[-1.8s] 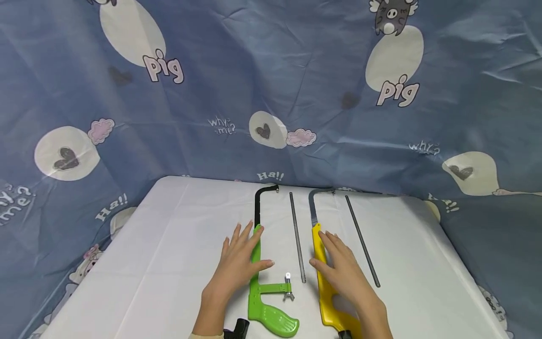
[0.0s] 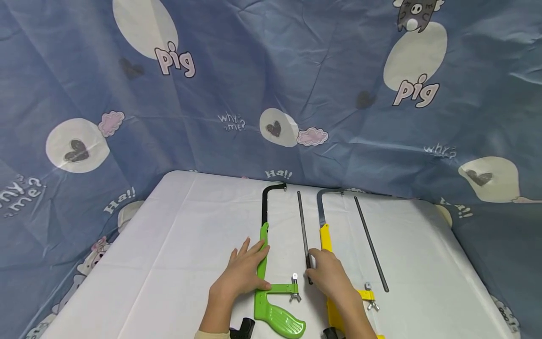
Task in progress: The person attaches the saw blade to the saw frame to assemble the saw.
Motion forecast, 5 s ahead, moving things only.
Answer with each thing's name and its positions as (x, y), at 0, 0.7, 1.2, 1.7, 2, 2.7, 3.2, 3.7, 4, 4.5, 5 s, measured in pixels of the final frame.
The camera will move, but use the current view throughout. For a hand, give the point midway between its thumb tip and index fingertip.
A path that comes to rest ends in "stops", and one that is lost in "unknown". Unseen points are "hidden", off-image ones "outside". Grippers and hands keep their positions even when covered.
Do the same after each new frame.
gray hacksaw blade: (304, 236) (304, 236) (304, 236) (304, 236) (304, 236) (305, 235) (302, 235) (293, 232) stops
right hand: (302, 263) (303, 267) (304, 266) (303, 266) (302, 266) (304, 265) (300, 259) (294, 259) stops

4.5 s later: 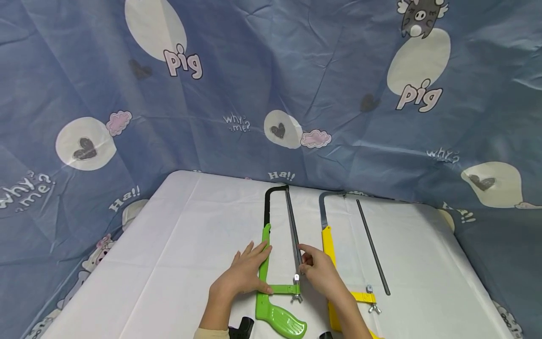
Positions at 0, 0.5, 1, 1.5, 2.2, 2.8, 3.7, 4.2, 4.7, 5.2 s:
right hand: (293, 257) (293, 257) (291, 258) (289, 260) (290, 261) (290, 262) (294, 262) (298, 282) (295, 289) (296, 288)

